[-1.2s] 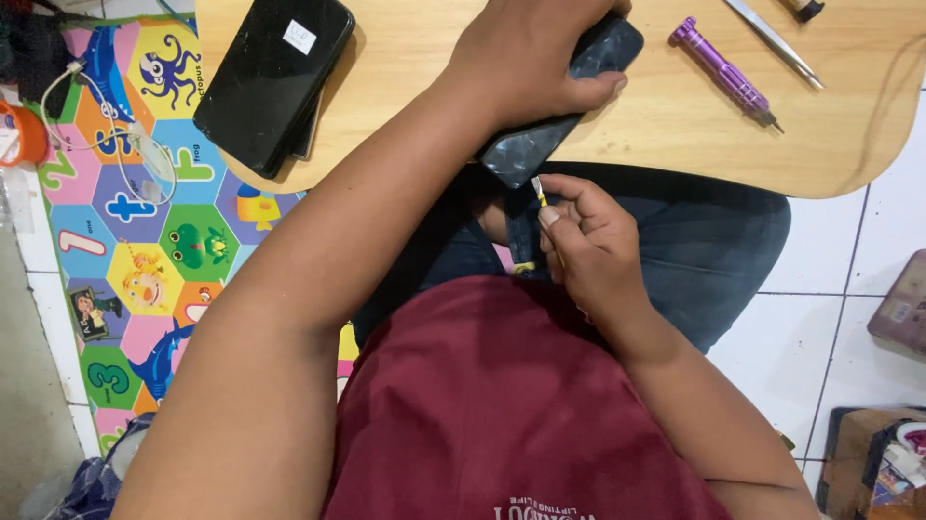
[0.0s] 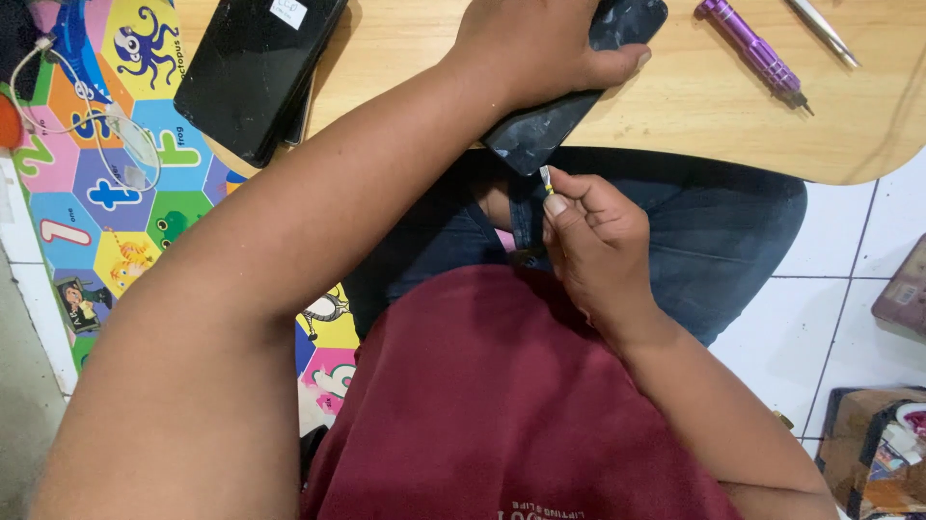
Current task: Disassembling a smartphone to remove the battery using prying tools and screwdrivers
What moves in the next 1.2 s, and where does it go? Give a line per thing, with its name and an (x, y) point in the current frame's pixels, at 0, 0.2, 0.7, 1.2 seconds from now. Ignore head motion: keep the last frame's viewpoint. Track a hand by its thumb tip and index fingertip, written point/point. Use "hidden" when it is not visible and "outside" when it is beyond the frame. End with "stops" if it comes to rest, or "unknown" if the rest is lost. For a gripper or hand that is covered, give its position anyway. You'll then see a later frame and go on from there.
left hand: (640, 52)/(595, 13) (639, 51)/(589, 23) (633, 46)/(579, 43) (633, 44)/(583, 36)

